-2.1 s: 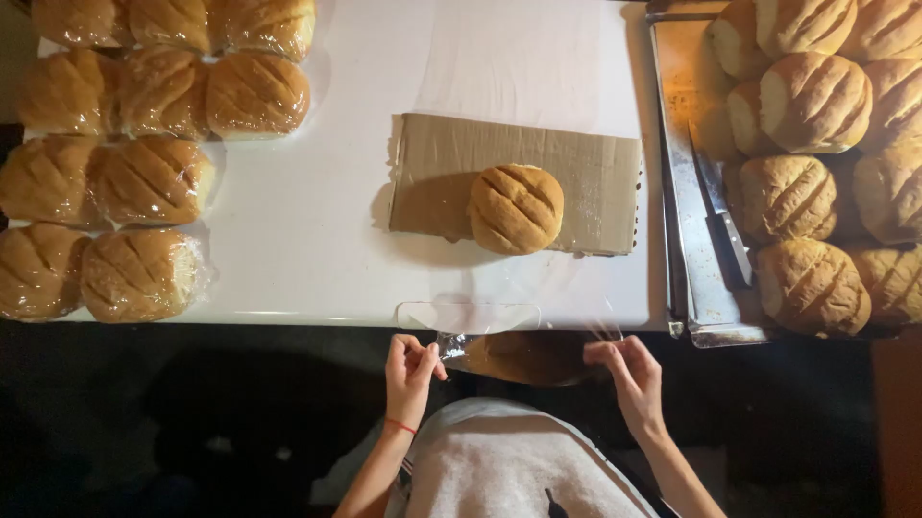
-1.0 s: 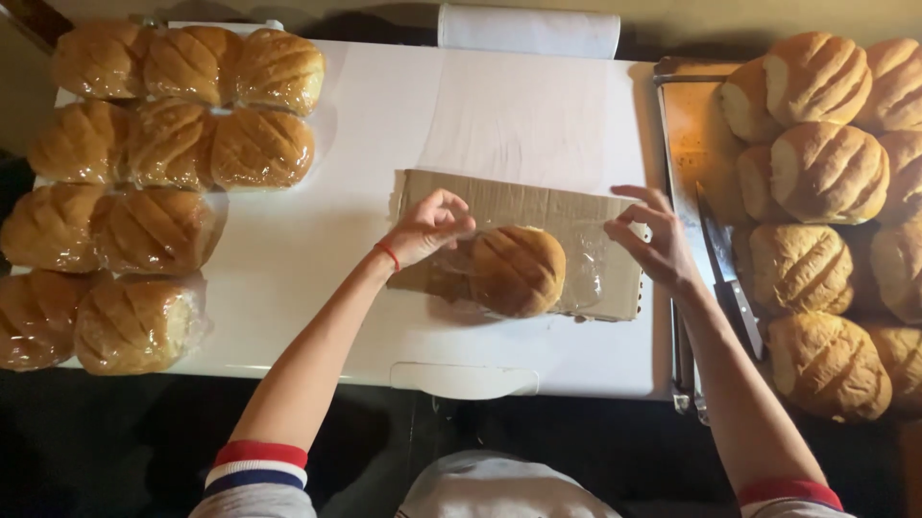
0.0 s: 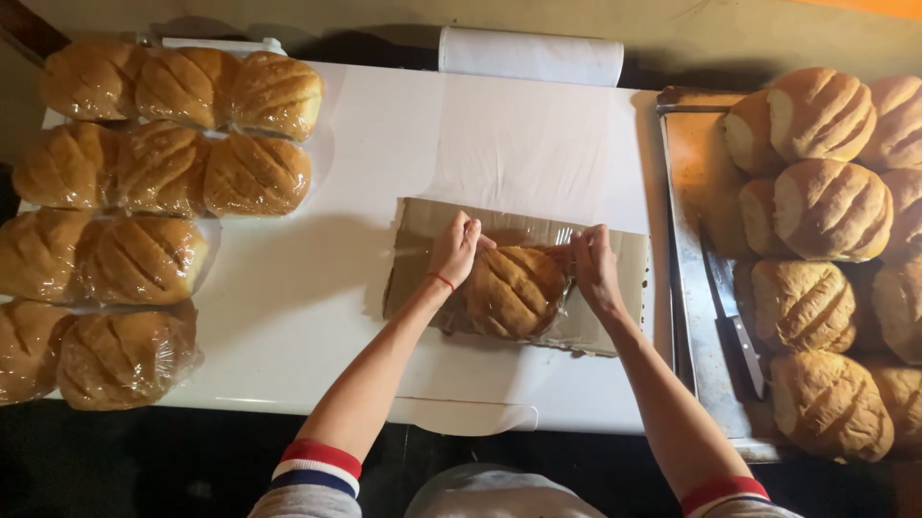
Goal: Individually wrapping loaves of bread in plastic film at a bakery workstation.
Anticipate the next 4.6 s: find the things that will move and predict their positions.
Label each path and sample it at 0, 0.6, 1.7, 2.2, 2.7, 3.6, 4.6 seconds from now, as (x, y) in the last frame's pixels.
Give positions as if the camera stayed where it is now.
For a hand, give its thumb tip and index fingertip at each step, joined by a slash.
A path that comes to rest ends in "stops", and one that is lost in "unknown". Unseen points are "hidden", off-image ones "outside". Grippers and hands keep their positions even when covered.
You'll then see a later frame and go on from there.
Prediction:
round scored bread loaf: (514, 291) (519, 298) (522, 298) (518, 295) (523, 300) (512, 293) (505, 308)
kitchen knife with dark handle: (732, 317) (732, 317) (732, 317) (732, 317) (732, 317) (545, 244) (734, 292)
sheet of clear plastic film: (524, 253) (524, 265) (526, 273) (521, 283) (532, 291) (519, 283) (513, 298)
left hand: (479, 219)/(474, 234) (476, 232)/(469, 244) (469, 253)/(496, 254) (460, 271)/(475, 262) (492, 264)/(491, 245) (558, 295)/(535, 261) (558, 312)/(530, 268)
right hand: (578, 234)/(581, 243) (577, 245)/(576, 252) (570, 273)/(564, 266) (575, 293)/(573, 285) (685, 347)/(685, 329) (577, 251)/(530, 221) (735, 332)/(735, 284)

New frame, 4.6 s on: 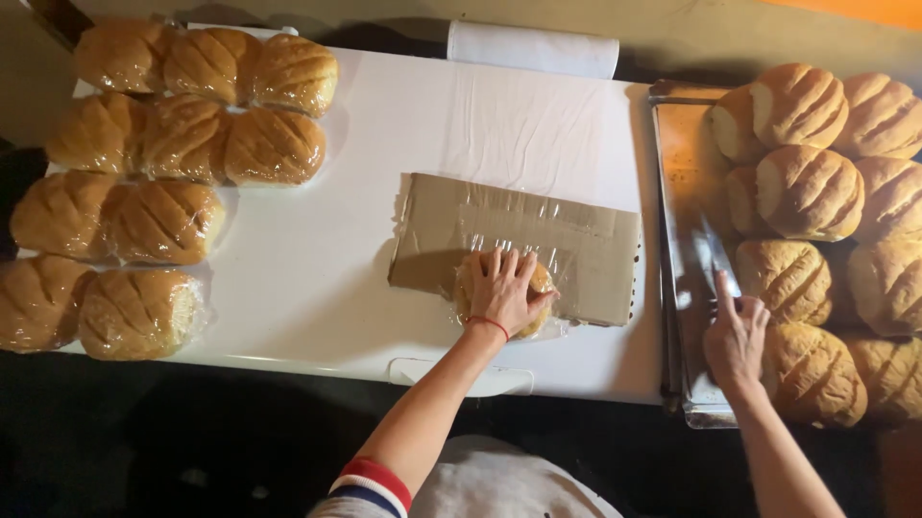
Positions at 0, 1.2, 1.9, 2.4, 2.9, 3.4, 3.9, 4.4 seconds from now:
round scored bread loaf: (504, 292) (504, 299) (501, 298) (532, 279) (529, 279) (523, 283) (518, 281) (526, 270)
kitchen knife with dark handle: (722, 278) (726, 305) stops
sheet of clear plastic film: (513, 281) (502, 294) (514, 295) (538, 269) (529, 270) (525, 272) (520, 269) (529, 262)
left hand: (556, 294)/(529, 253) (433, 276)/(434, 272) (525, 304)/(515, 256) (532, 275)/(527, 250) (503, 240)/(506, 244) (524, 271)/(507, 249) (509, 251)/(502, 252) (522, 266)/(516, 242)
right hand: (724, 318)/(724, 272) (575, 299)/(565, 290) (550, 329)/(549, 326) (562, 268)/(566, 255) (546, 273)/(539, 243) (543, 255)/(544, 257) (541, 260)/(532, 259) (564, 241)/(553, 244)

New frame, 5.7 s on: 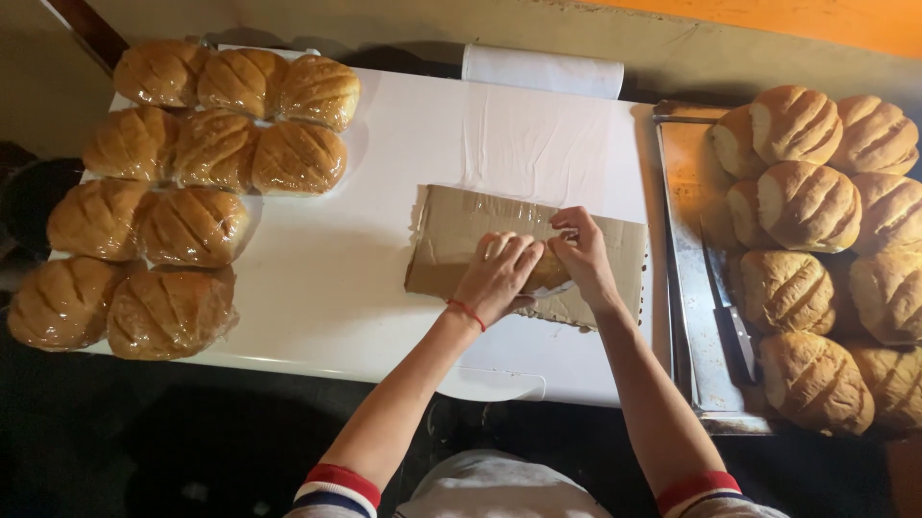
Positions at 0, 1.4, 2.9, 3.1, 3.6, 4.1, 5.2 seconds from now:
sheet of clear plastic film: (539, 266) (535, 259) (530, 260) (528, 259) (533, 260) (527, 271) (538, 286)
left hand: (539, 303)/(540, 244) (519, 246)/(520, 240) (507, 230)/(504, 246) (509, 231)/(504, 246) (520, 234)/(523, 238) (514, 254)/(514, 248) (542, 315)/(532, 269)
right hand: (553, 240)/(553, 223) (557, 244)/(551, 240) (559, 231)/(547, 228) (537, 246)/(534, 240) (551, 234)/(547, 231) (538, 253)/(531, 257) (585, 268)/(581, 254)

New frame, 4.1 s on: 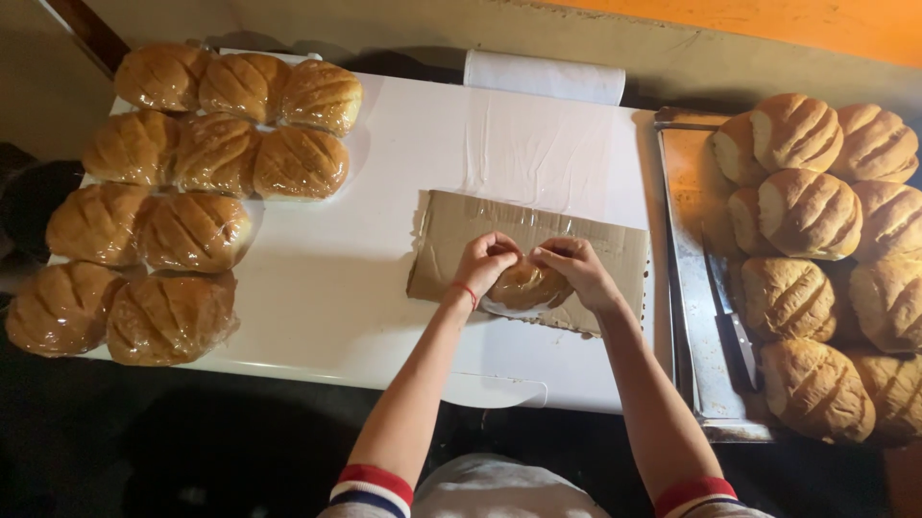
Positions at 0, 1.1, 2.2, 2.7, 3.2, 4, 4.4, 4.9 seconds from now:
round scored bread loaf: (527, 282) (536, 285) (543, 265) (537, 253) (540, 256) (377, 285) (319, 254) (295, 242)
sheet of clear plastic film: (527, 270) (539, 285) (543, 265) (537, 253) (540, 256) (377, 285) (319, 254) (295, 242)
left hand: (514, 253)/(515, 248) (543, 314)/(533, 268) (497, 257)/(494, 236) (463, 251)/(496, 212) (474, 250)/(508, 232) (309, 279)/(323, 265) (279, 262)/(270, 252) (281, 261)/(254, 246)
right hand: (538, 252)/(532, 256) (585, 267)/(581, 253) (572, 271)/(582, 234) (586, 261)/(585, 240) (589, 263)/(575, 246) (385, 256)/(376, 232) (354, 245)/(363, 232) (360, 243)/(377, 224)

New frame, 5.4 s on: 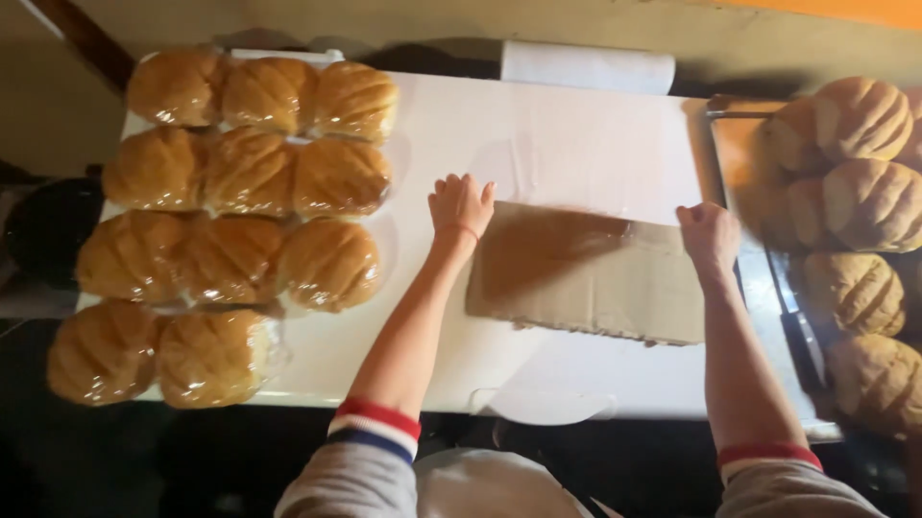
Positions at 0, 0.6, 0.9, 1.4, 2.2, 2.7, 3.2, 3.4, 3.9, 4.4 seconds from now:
round scored bread loaf: (879, 383) (879, 383) (879, 383) (879, 383) (879, 383) (879, 383) (879, 383) (879, 383) (881, 382) outside
sheet of clear plastic film: (588, 170) (576, 163) (579, 155) (614, 177) (625, 420) (590, 376) (570, 299) stops
left hand: (492, 185)/(471, 191) (505, 175)/(500, 178) (506, 162)/(487, 169) (513, 159)/(509, 181) (513, 436)/(510, 451) (499, 417)/(497, 414) (748, 400)/(745, 392) (816, 401)/(809, 360) (763, 420)/(774, 363) (748, 388)/(765, 357)
right hand: (682, 206)/(691, 213) (637, 197)/(634, 204) (637, 187)/(649, 189) (707, 187)/(690, 200) (697, 453)/(688, 452) (645, 425)/(644, 418) outside (896, 393)/(872, 392) (877, 395)/(853, 401) outside/(888, 369)

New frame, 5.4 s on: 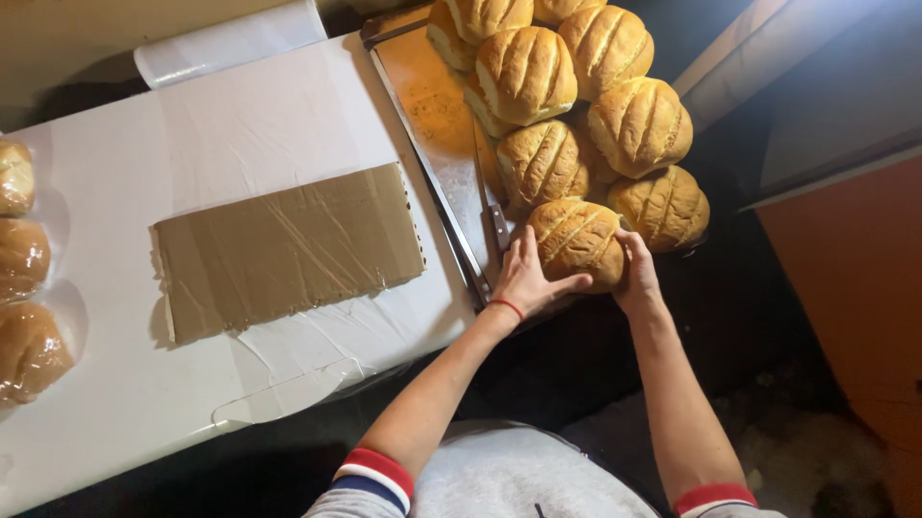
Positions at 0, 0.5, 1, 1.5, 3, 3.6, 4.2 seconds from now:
round scored bread loaf: (576, 245) (572, 261) (551, 283) (489, 291) (306, 249) (314, 244) (314, 244)
sheet of clear plastic film: (292, 281) (292, 281) (292, 281) (292, 281) (292, 281) (292, 281) (343, 330)
left hand: (588, 285)/(522, 223) (566, 264)/(535, 228) (536, 281)/(507, 242) (466, 283)/(465, 262) (291, 228)/(276, 236) (223, 359)/(203, 366) (275, 336)/(268, 340)
right hand: (623, 231)/(599, 227) (605, 272)/(601, 250) (579, 314)/(598, 279) (566, 241)/(595, 212) (331, 239)/(336, 222) (442, 301)/(455, 302) (423, 299)/(429, 299)

